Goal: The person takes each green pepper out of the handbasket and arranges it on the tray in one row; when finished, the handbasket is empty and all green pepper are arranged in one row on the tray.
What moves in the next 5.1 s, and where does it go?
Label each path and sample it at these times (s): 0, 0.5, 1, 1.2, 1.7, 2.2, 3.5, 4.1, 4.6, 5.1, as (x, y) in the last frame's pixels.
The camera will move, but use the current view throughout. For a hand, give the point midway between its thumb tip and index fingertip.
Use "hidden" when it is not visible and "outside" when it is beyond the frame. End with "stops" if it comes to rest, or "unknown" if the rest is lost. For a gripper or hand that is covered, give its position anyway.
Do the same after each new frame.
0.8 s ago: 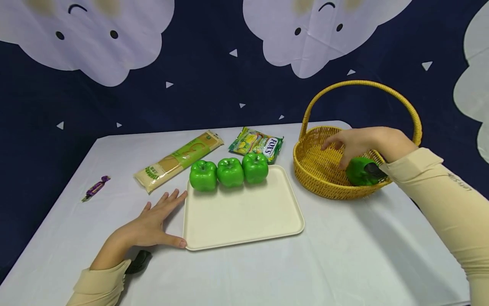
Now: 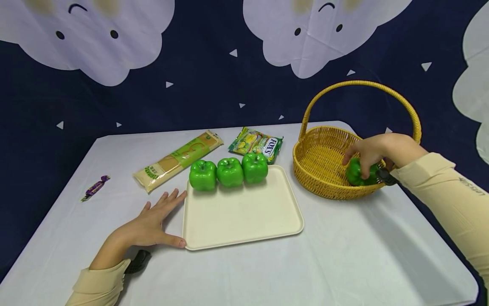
green bell pepper: (360, 173) (356, 173) (346, 173) (341, 172) (330, 170) (325, 167) (320, 150) (310, 142) (297, 144) (288, 151)
right hand: (357, 172) (357, 173) (351, 170) (347, 169) (336, 166) (329, 165) (324, 149) (312, 141) (298, 143) (290, 151)

